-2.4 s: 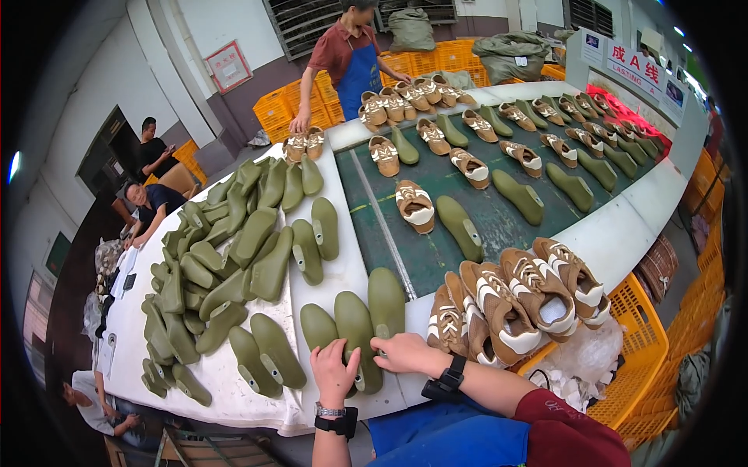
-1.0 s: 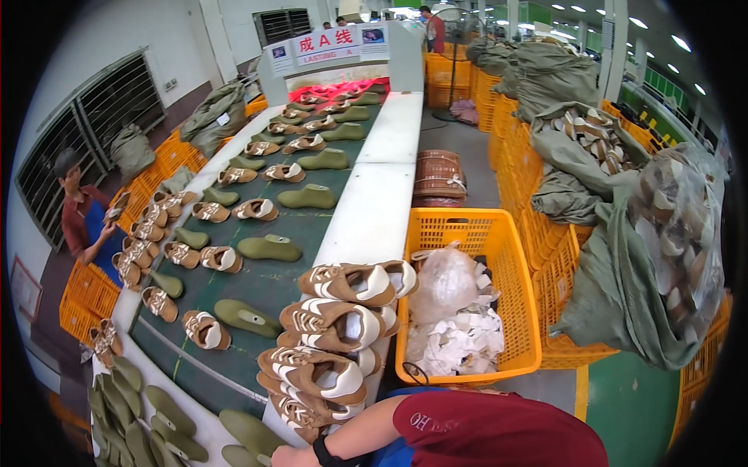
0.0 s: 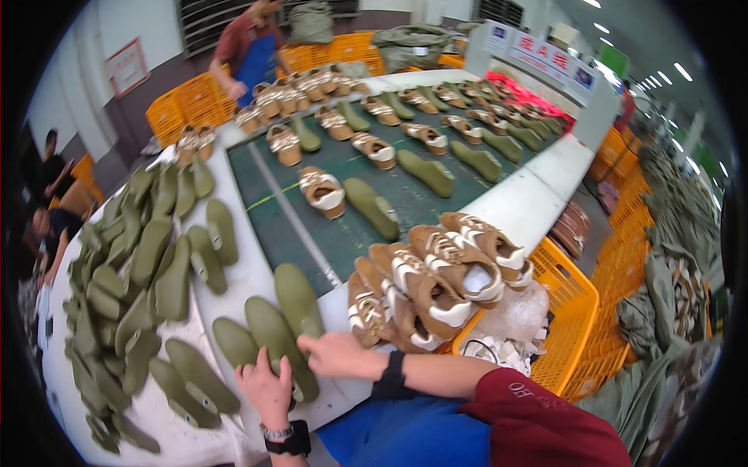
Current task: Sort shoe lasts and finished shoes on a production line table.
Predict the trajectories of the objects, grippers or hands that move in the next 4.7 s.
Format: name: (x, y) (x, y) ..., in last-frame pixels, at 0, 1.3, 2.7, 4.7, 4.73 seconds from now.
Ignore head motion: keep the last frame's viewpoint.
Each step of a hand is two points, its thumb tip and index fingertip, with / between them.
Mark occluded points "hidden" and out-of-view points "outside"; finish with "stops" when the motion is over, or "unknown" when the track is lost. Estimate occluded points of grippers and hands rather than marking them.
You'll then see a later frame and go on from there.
green shoe last: (298, 300) (301, 245) (318, 237) stops
brown and white sneaker: (421, 290) (421, 290) (422, 292) (267, 206) (265, 199)
left hand: (284, 360)/(264, 350) (289, 360)/(271, 350) (278, 360)/(263, 349) (268, 366)/(254, 357) (269, 365)/(256, 356)
right hand: (316, 354)/(308, 344) (316, 268)/(310, 265) (458, 345)/(445, 318) (292, 225)/(291, 207) (285, 216)/(281, 195)

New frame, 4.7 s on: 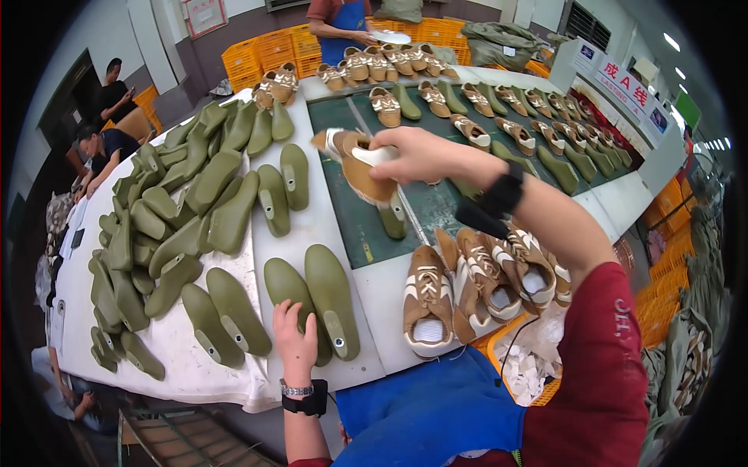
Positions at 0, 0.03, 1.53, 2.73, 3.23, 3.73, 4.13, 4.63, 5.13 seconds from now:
green shoe last: (332, 300) (332, 300) (356, 288) (363, 288) (374, 290) (371, 290) (379, 286) (376, 287) (376, 291)
green shoe last: (292, 299) (292, 299) (317, 292) (337, 295) stops
green shoe last: (238, 311) (238, 311) (238, 311) (283, 318) (303, 310) stops
green shoe last: (210, 326) (210, 326) (210, 326) (245, 312) (269, 314) stops
green shoe last: (141, 356) (141, 356) (141, 356) (141, 356) (141, 356) (141, 356) (145, 356) (160, 248) (213, 181)
left hand: (309, 320)/(297, 308) (310, 319)/(299, 308) (330, 303)/(310, 291) (285, 333)/(269, 339) (254, 340)/(231, 327) (143, 370)/(135, 378) (148, 368)/(151, 375) (146, 277)/(155, 268) (180, 192)/(183, 191)
right hand: (379, 186)/(378, 169) (370, 176)/(368, 156) (354, 332)/(347, 299) (359, 325)/(357, 302) (363, 320)/(366, 299) (364, 323)/(367, 300) (366, 324)/(370, 303) (368, 325)/(371, 305) (371, 331)/(369, 302)

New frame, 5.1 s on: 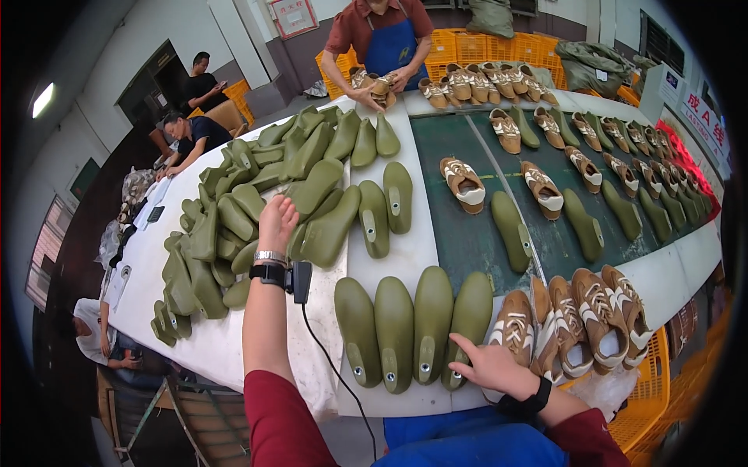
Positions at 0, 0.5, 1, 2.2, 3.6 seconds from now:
bunch of brown and white sneakers: (372, 86) (372, 86) (372, 86) (477, 224) (581, 330)
left hand: (278, 196)/(281, 195) (378, 257)/(380, 236) (364, 163)/(336, 164) (400, 249)/(427, 238) (549, 342)/(539, 303)
right hand: (454, 368)/(458, 339) (548, 385)/(534, 358) (497, 169)/(491, 163) (553, 193)/(519, 212) (628, 333)/(625, 302)

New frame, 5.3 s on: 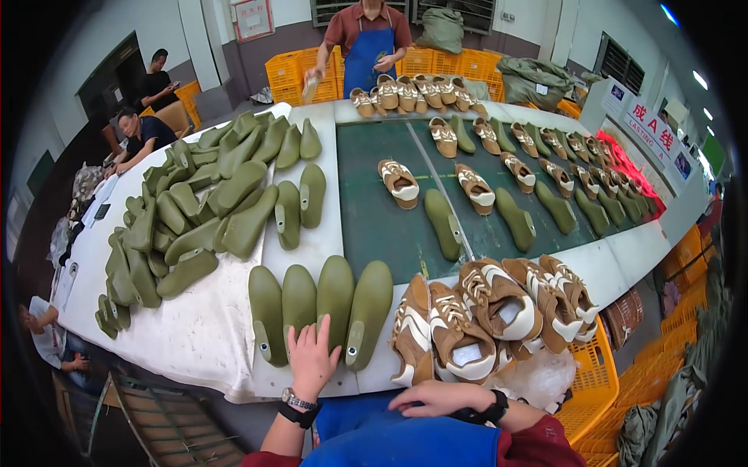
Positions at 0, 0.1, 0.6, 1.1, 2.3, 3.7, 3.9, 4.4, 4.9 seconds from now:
green shoe last: (368, 312) (368, 312) (371, 305) (368, 253) (392, 233) stops
left hand: (337, 349)/(325, 316) (337, 350)/(325, 318) (368, 356)/(366, 321) (374, 265)/(370, 248) (386, 298)/(389, 281) (337, 341)/(341, 318) (342, 349)/(350, 322) (341, 355)/(349, 332) unknown
right hand: (406, 416)/(392, 408) (428, 417)/(415, 413) (478, 451)/(466, 445) (487, 455)/(473, 445) (496, 448)/(481, 446) (502, 457)/(490, 460) (509, 459)/(497, 463) (517, 460)/(506, 465) (524, 455)/(515, 459)

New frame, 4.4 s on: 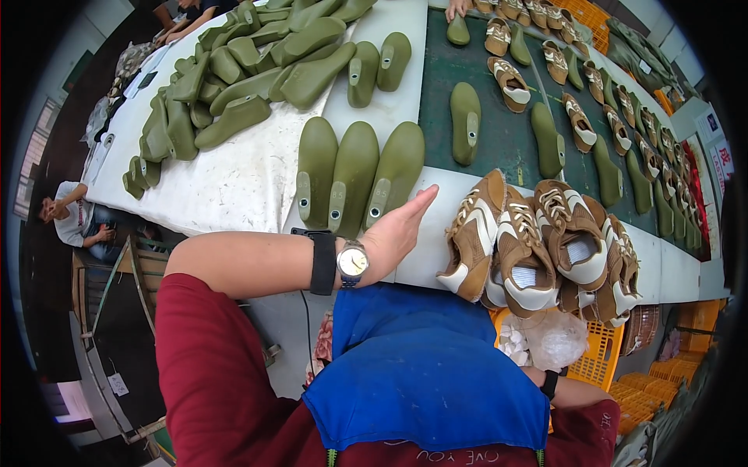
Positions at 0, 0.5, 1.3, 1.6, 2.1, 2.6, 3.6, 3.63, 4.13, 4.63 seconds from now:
brown and white sneaker: (473, 236) (473, 236) (473, 236) (473, 236) (467, 230) (437, 195) (441, 78) (440, 77) (452, 71) (452, 71)
right hand: (500, 416)/(489, 416) (507, 412)/(497, 412) (466, 381)/(459, 381) (477, 386)/(464, 387) (464, 386)/(454, 384) (452, 391)/(449, 390) (508, 310)/(499, 307) (507, 310)/(499, 307) (493, 357)/(489, 356) (423, 304)/(420, 289)

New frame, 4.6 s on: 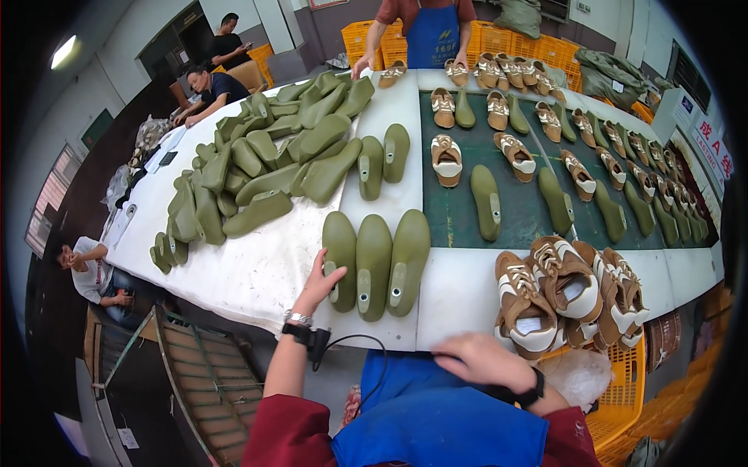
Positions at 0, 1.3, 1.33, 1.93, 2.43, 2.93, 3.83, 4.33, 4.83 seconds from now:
green shoe last: (408, 262) (444, 245) stops
green shoe last: (373, 266) (410, 264) stops
green shoe last: (339, 259) (374, 255) stops
green shoe last: (257, 212) (257, 216) (257, 216) (309, 252) (343, 258) stops
green shoe last: (207, 212) (207, 212) (207, 212) (207, 212) (207, 212) (210, 211) (315, 261) stops
green shoe last: (183, 211) (183, 211) (183, 211) (183, 211) (183, 211) (183, 211) (183, 211) (203, 219) (257, 260)
left hand: (346, 273)/(329, 250) (288, 190)/(276, 193) (285, 191)/(275, 195) (324, 262)/(313, 271) (283, 230)/(272, 221) (214, 233)/(203, 238) (285, 253)/(281, 249) (208, 237)/(200, 243) (259, 292)/(249, 297)
right hand: (444, 362)/(440, 350) (411, 275)/(416, 262) (410, 275)/(416, 262) (404, 269)/(410, 256) (412, 270)/(416, 257) (417, 280)/(421, 263) (416, 270)/(421, 256) (417, 276)/(422, 260) (410, 270)/(417, 256)

